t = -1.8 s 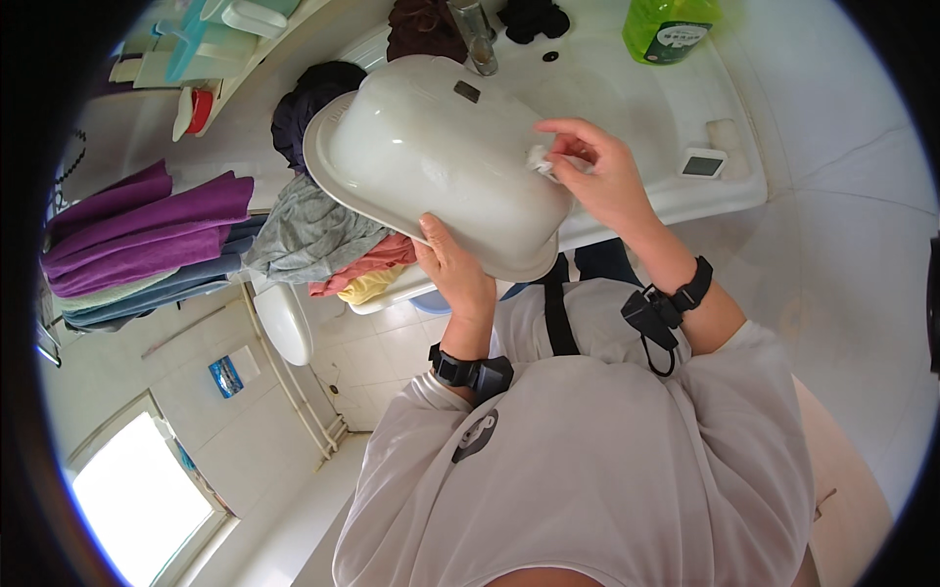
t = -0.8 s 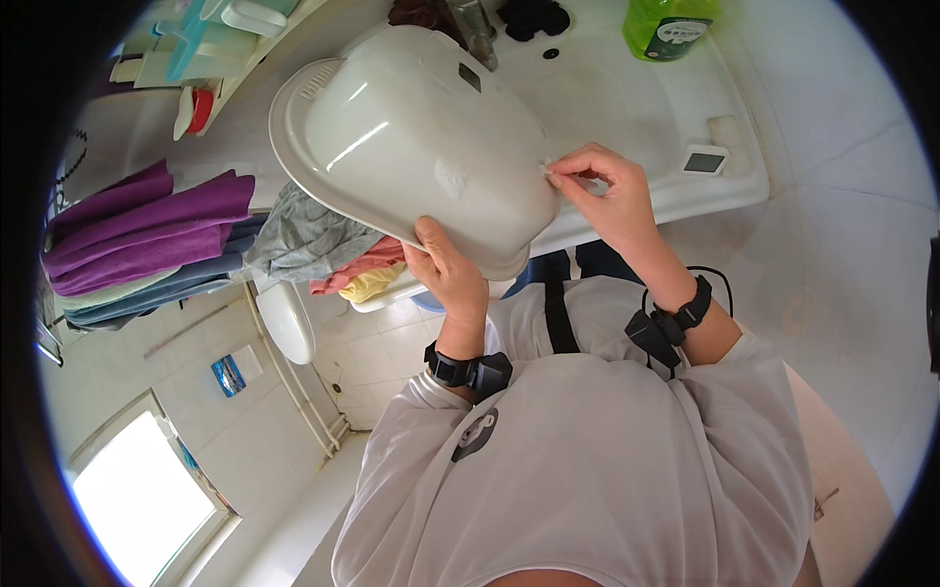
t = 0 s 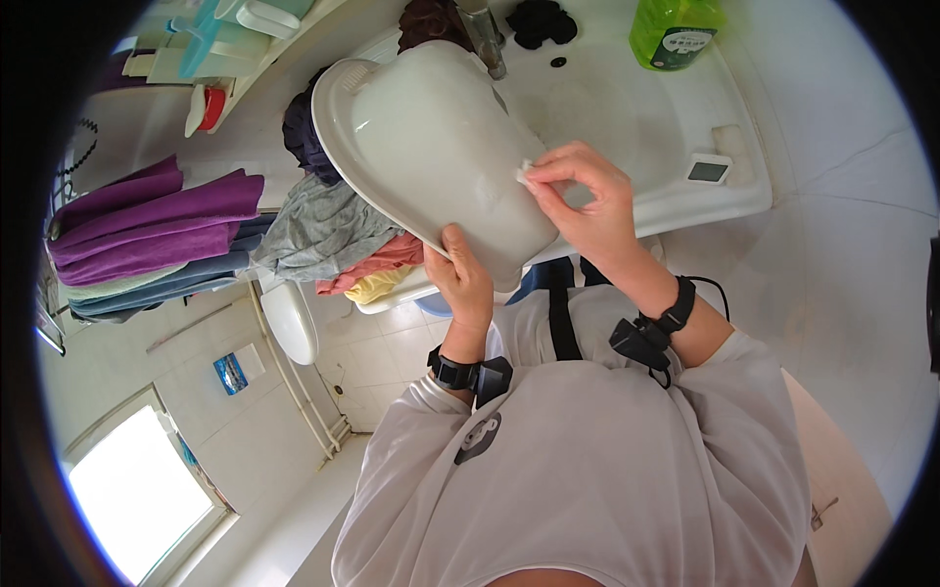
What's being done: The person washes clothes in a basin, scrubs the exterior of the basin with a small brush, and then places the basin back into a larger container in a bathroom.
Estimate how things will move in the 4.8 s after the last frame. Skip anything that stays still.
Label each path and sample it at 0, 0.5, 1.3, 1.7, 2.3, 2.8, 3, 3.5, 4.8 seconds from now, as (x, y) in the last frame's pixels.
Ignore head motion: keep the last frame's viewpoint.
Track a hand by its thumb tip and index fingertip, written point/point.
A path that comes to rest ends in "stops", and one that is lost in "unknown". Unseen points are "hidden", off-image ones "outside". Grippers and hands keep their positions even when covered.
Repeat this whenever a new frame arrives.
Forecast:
white plastic basin: (435, 158) (432, 161) (466, 167) (502, 174) (542, 147) (545, 141) (532, 135) (519, 129) (519, 138)
small white wipe: (524, 173) (498, 141) (530, 98) (565, 90) (575, 94) (579, 77) (560, 75) (552, 61) (544, 83)
left hand: (449, 225)/(451, 212) (426, 236)/(432, 231) (414, 253)/(410, 258) (434, 224)/(423, 229) (505, 164)/(487, 170) (496, 161)/(477, 184) (478, 161)/(467, 188) (457, 159)/(453, 189) (467, 155)/(462, 170)
right hand: (536, 179)/(539, 176) (514, 151)/(514, 148) (551, 102)/(548, 95) (575, 90)/(572, 88) (583, 104)/(579, 97) (588, 82)/(589, 76) (572, 82)/(572, 77) (560, 69)/(562, 63) (555, 91)/(557, 90)

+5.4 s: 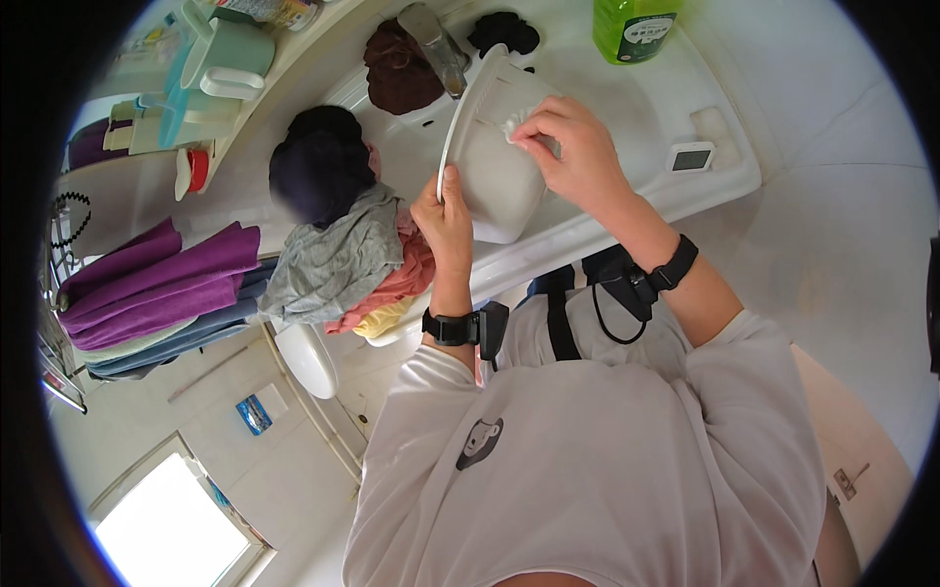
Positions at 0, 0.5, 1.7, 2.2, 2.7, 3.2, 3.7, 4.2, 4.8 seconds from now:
small white wipe: (515, 126) (511, 117) (517, 110) (541, 109) (555, 115) (533, 96) (541, 115) (537, 119) (526, 124)
left hand: (453, 167)/(451, 201) (473, 165)/(469, 198) (443, 191)/(448, 222) (452, 183)/(453, 213) (424, 190)/(435, 217) (433, 193)/(444, 221) (437, 191)/(446, 215) (449, 192)/(449, 223) (435, 198)/(440, 229)
right hand: (525, 143)/(526, 142) (507, 123)/(518, 116) (514, 111)/(524, 108) (538, 108)/(548, 104) (537, 116)/(540, 109) (535, 110)/(533, 93) (547, 120)/(537, 104) (528, 116)/(529, 115) (531, 127)/(537, 125)

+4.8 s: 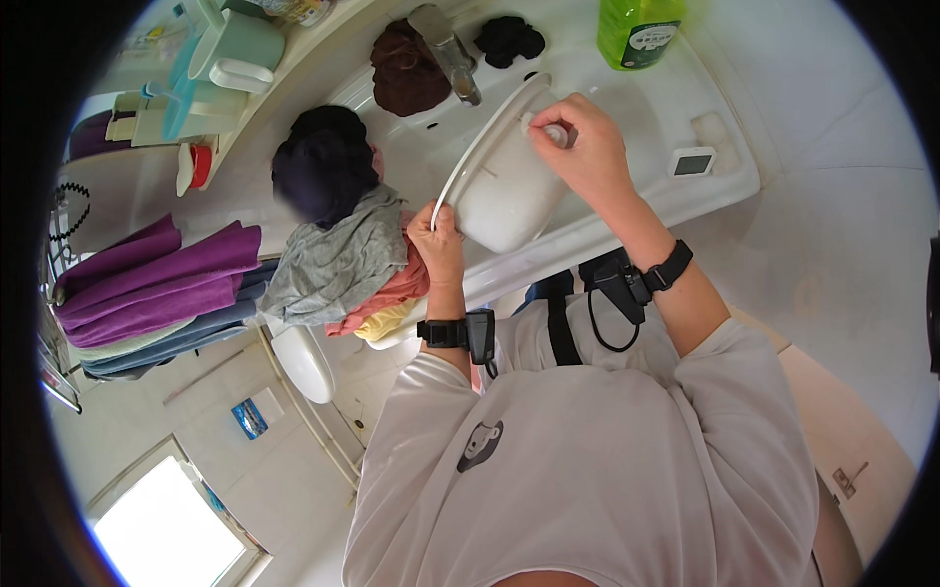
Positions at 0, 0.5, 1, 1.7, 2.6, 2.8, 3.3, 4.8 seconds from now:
white plastic basin: (502, 170) (503, 158) (486, 135) (472, 144) (483, 161) stops
small white wipe: (535, 126) (533, 131) (531, 127) (530, 113) (514, 96) (502, 104) (483, 105) hidden
left hand: (442, 198)/(446, 230) (477, 159)/(465, 160) (441, 148)/(439, 166) (432, 176)/(427, 182) (437, 204)/(437, 215) (439, 206)/(437, 208) (450, 186)/(437, 189) (438, 198)/(430, 209)
right hand: (539, 129)/(545, 127) (522, 128)/(529, 127) (540, 144)/(546, 142) (538, 123)/(546, 120) (528, 105)/(530, 100) (515, 113)/(516, 108) (491, 110)/(494, 107) (535, 140)/(534, 138)

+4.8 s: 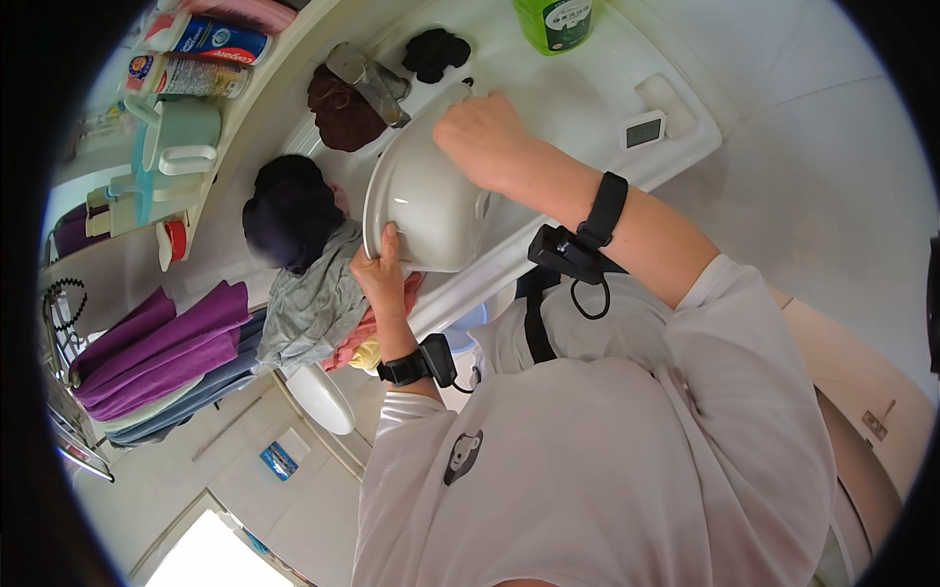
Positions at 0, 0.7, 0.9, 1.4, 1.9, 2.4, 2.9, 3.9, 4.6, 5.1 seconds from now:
white plastic basin: (429, 188) (657, 229) (599, 213) (431, 187) (434, 183) (439, 172) (438, 169) (443, 169) (452, 176) (444, 182)
small white wipe: hidden hidden hidden (439, 146) (469, 126) (460, 128) (462, 134) (474, 178) (469, 123) (432, 135)
left hand: (394, 227)/(391, 238) (399, 230)/(390, 238) (400, 231)/(392, 242) (392, 230)/(394, 243) (393, 234)/(397, 250) (391, 218)/(401, 226) (390, 217)/(399, 224) (393, 218)/(397, 218) (402, 226)/(406, 232) (400, 233)/(404, 238)
right hand: (469, 150)/(469, 149) (389, 99)/(394, 94) (405, 87)/(406, 83) (445, 143)/(451, 137) (482, 127)/(479, 122) (473, 138)/(472, 135) (481, 136)/(479, 131) (490, 158)/(488, 163) (492, 118)/(487, 118) (480, 144)/(456, 137)

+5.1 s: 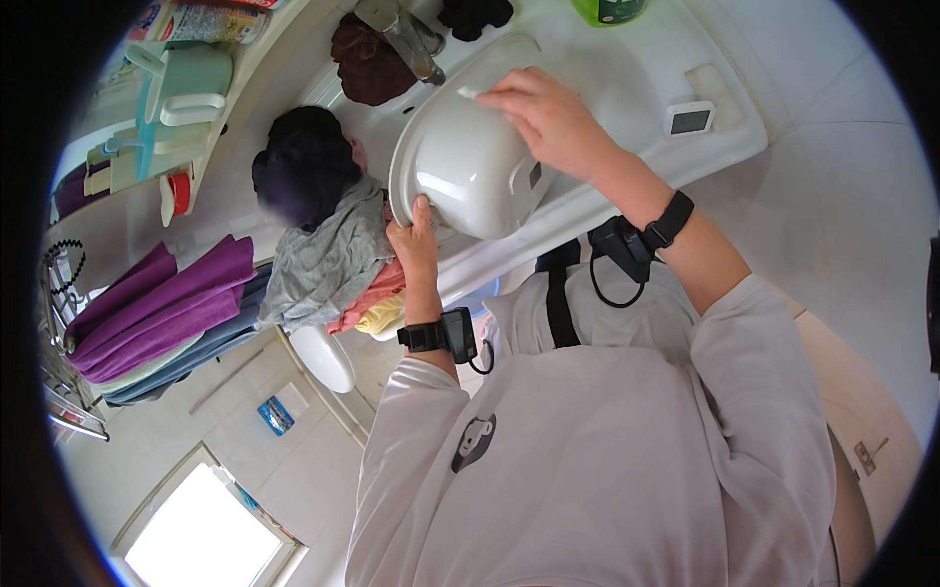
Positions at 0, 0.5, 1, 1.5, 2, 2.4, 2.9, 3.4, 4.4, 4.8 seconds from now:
white plastic basin: (473, 144) (482, 144) (475, 141) (477, 132) (495, 115) (505, 119) (494, 112) (497, 113) (493, 103) (510, 98)
small white wipe: (467, 92) (489, 57) (459, 122) (500, 108) (485, 98) (527, 58) (523, 63) (488, 70) (519, 25) (518, 77)
left hand: (421, 194)/(424, 199) (423, 196)/(427, 198) (412, 195)/(422, 197) (412, 190)/(422, 194) (445, 194)/(414, 171) (452, 151)/(447, 158) (423, 138)/(421, 155) (429, 141)/(426, 156) (418, 151)/(418, 174) (435, 131)/(443, 147)
right hand: (520, 108)/(494, 98) (504, 62)/(503, 54) (516, 147)/(482, 123) (547, 148)/(515, 117) (525, 123)/(503, 98) (548, 116)/(544, 75) (531, 140)/(536, 85) (503, 122)/(494, 76) (530, 72)/(537, 36) (540, 137)/(526, 94)

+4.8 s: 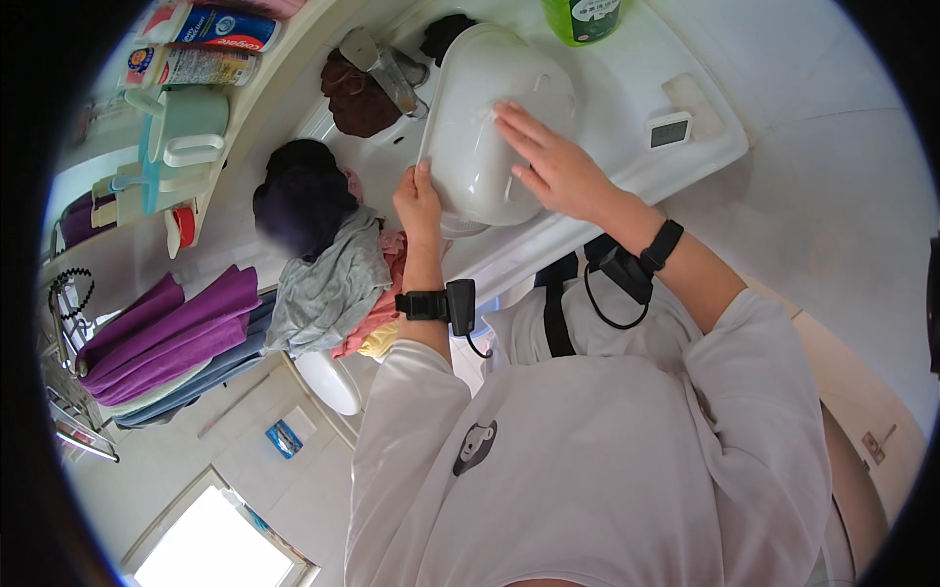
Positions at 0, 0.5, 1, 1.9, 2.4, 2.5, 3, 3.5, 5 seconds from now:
white plastic basin: (493, 125) (488, 126) (487, 146) (488, 143) (487, 143) (487, 142) (488, 140) (488, 141) (487, 123)
small white wipe: (496, 107) (487, 136) (471, 160) (447, 146) (457, 111) (445, 133) (444, 123) (441, 132) (522, 80)
left hand: (424, 162)/(433, 176) (410, 173)/(420, 176) (395, 177)/(418, 182) (397, 167)/(418, 177) (397, 166)/(418, 172) (396, 168)/(418, 174) (401, 166)/(419, 174) (399, 166)/(419, 176) (406, 172)/(417, 173)
right hand: (521, 163)/(505, 123) (527, 172)/(495, 149) (498, 178)/(485, 166) (471, 145)/(463, 142) (484, 128)/(475, 127) (476, 143)/(470, 142) (471, 129)/(466, 128) (470, 137)/(467, 139) (530, 86)/(526, 81)

